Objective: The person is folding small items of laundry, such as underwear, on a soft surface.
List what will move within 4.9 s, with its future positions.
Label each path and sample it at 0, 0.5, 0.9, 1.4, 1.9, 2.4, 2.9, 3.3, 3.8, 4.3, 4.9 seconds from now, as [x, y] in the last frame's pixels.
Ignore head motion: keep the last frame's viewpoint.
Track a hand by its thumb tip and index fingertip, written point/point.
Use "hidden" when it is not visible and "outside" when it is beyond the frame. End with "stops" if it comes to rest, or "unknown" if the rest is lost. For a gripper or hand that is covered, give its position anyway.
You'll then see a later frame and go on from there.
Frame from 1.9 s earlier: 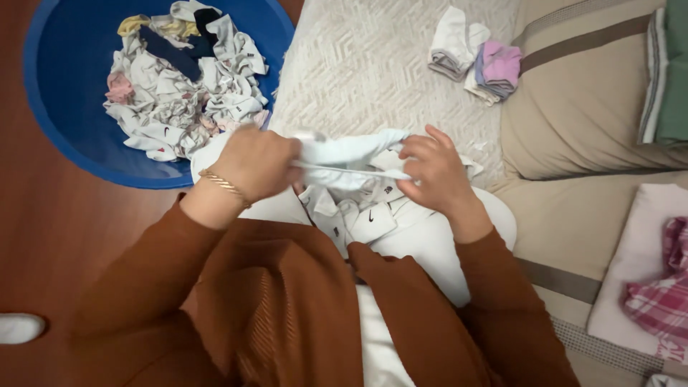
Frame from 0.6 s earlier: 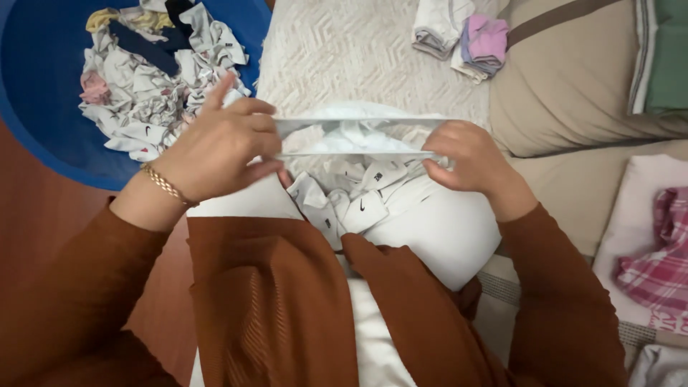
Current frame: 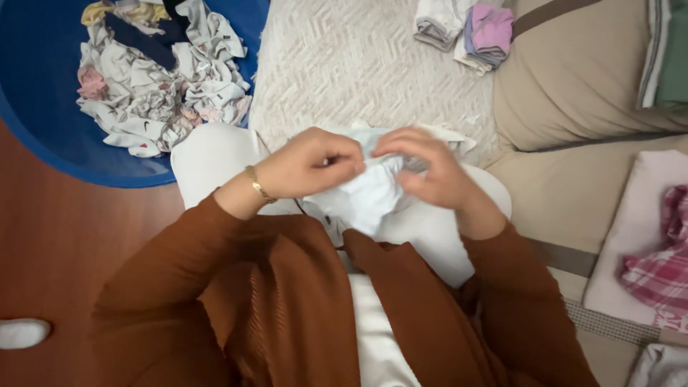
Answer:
light blue underwear: [363, 191] [360, 195] [345, 109] [368, 5] [346, 52] [338, 69] [333, 73] [336, 65] [333, 51] [345, 48] [348, 79]
left hand: [360, 171]/[355, 173] [323, 201]/[313, 197] [258, 118]/[239, 116] [312, 50]/[291, 6] [306, 93]/[307, 83] [330, 59]/[326, 54] [336, 36]/[329, 29] [329, 27]/outside [307, 43]/[301, 35] [305, 65]/[295, 58] [312, 86]/[306, 82]
right hand: [404, 171]/[389, 156] [421, 189]/[431, 193] [435, 96]/[453, 94] [444, 51]/[449, 48] [398, 92]/[396, 85] [346, 48]/[343, 47] [338, 48]/[344, 27] [339, 63]/[350, 27] [350, 48]/[364, 24] [389, 100]/[392, 93] [387, 91]/[392, 87]

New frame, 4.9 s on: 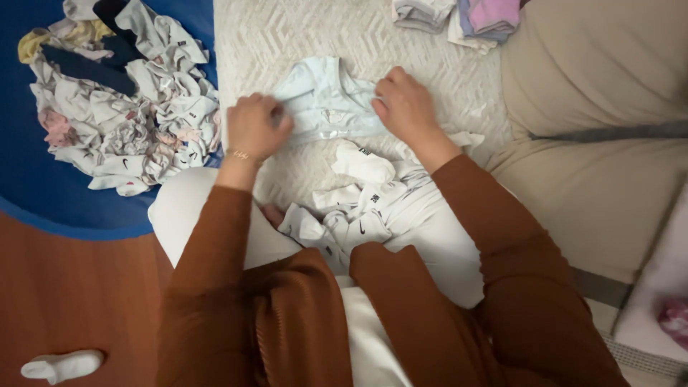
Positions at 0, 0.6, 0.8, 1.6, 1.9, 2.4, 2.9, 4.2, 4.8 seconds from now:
light blue underwear: [326, 99] [320, 84] [315, 83] [312, 75] [316, 84] [312, 90] [319, 86] [346, 104] [354, 101]
left hand: [287, 116]/[280, 112] [298, 43]/[297, 16] [292, 49]/[286, 25] [258, 107]/[246, 110] [253, 119]/[244, 116] [335, 101]/[339, 71] [346, 108]/[338, 60] [270, 85]/[263, 98] [343, 94]/[342, 85]
right hand: [374, 102]/[379, 97] [342, 109]/[354, 46] [341, 84]/[350, 56] [348, 108]/[345, 100] [374, 123]/[358, 116] [320, 34]/[327, 25] [317, 34]/[315, 23] [317, 114]/[300, 84] [381, 93]/[391, 85]

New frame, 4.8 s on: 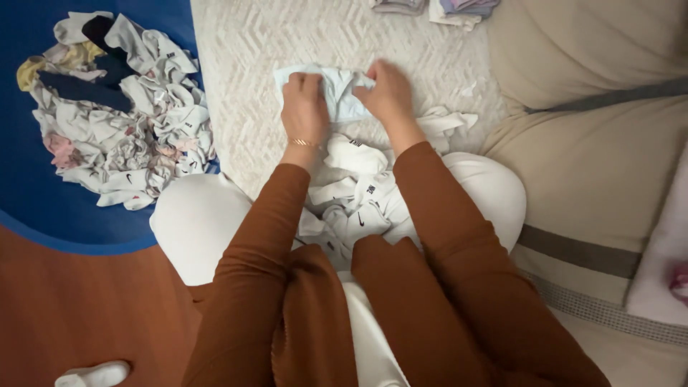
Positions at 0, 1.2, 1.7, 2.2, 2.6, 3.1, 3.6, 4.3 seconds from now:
light blue underwear: [335, 94] [311, 85] outside outside outside stops
pale pink underwear: [210, 142] [210, 142] [210, 142] [210, 142] [210, 142] [210, 142] [201, 139] [159, 119]
left hand: [320, 87]/[318, 78] [302, 98]/[292, 89] [298, 101]/[293, 88] [263, 151]/[261, 136] [149, 212]/[135, 201] [189, 185]/[179, 170] [204, 158]/[195, 145] [142, 123]/[132, 102]
right hand: [361, 82]/[370, 73] [322, 116]/[304, 81] outside unknown

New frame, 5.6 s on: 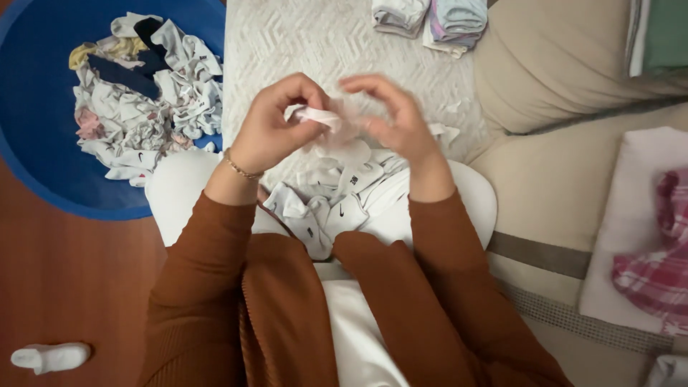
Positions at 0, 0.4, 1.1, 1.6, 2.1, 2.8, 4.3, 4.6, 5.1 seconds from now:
pale pink underwear: [331, 127] [356, 145] [336, 120] [358, 98] [331, 54] [325, 89] [332, 96] [328, 86] [326, 84]
left hand: [320, 122]/[312, 110] [305, 111]/[284, 130] [251, 90]/[255, 107] [258, 103]/[266, 98] [207, 28]/outside [278, 112]/[279, 104] [313, 77]/[305, 37] [301, 105]/[305, 91] [312, 137]/[309, 129]
right hand: [369, 116]/[362, 87] [415, 122]/[416, 124] [442, 84]/[450, 80] [473, 66]/[484, 48] [451, 22]/[453, 14] [374, 104]/[373, 106] [352, 68]/[350, 31] [358, 75]/[358, 58] [342, 121]/[340, 120]

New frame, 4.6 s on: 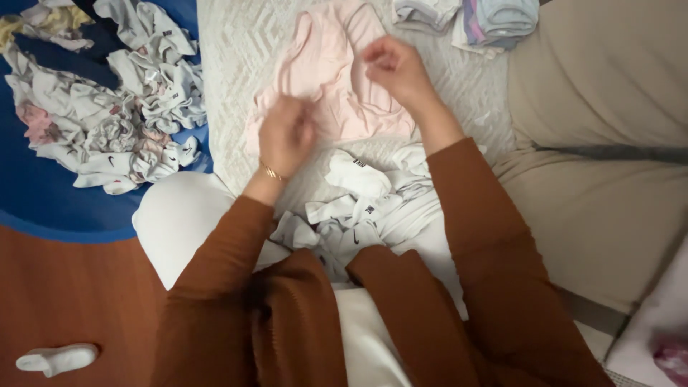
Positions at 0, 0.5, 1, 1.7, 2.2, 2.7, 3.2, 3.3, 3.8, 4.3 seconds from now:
pale pink underwear: [331, 84] [330, 85] [337, 91] [324, 192] [320, 126] [353, 187] [335, 213] [336, 174] [313, 250] [336, 54]
left hand: [302, 116]/[306, 101] [315, 152]/[312, 144] [309, 125]/[316, 122] [333, 134]/[342, 131] [234, 150]/[221, 141] [333, 196]/[338, 192] [254, 289]/[253, 284] [222, 257]/[219, 248] [144, 194]/[130, 183] [201, 135]/[174, 86]
right hand: [369, 68]/[368, 46] [350, 130]/[348, 130] [352, 120]/[352, 104] [358, 259]/[354, 273] [422, 189]/[410, 188] [405, 214]/[405, 205] [430, 205]/[430, 188] [449, 171]/[439, 151] [486, 282]/[479, 270] [492, 129]/[513, 106]

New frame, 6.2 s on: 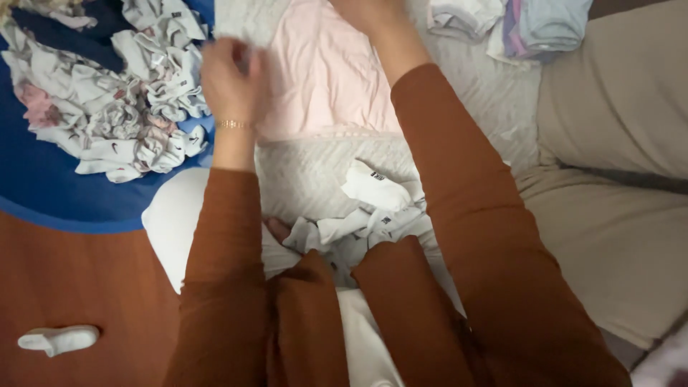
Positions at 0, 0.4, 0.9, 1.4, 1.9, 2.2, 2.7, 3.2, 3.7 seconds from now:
pale pink underwear: [328, 81] [321, 85] [326, 106] [375, 103] [370, 94] [344, 91] [340, 97] [338, 108] [319, 90]
folded white underwear stack: [464, 18] [464, 18] [464, 18] [464, 18] [464, 18] [464, 18] [421, 50] [378, 82] [335, 113]
left hand: [262, 53]/[246, 51] [248, 81]/[235, 91] [229, 80]/[228, 91] [344, 64]/[332, 66] [379, 111]/[374, 76] [340, 161]/[341, 142] [326, 117]/[311, 96] [334, 129]/[333, 107] [330, 130]/[329, 109]

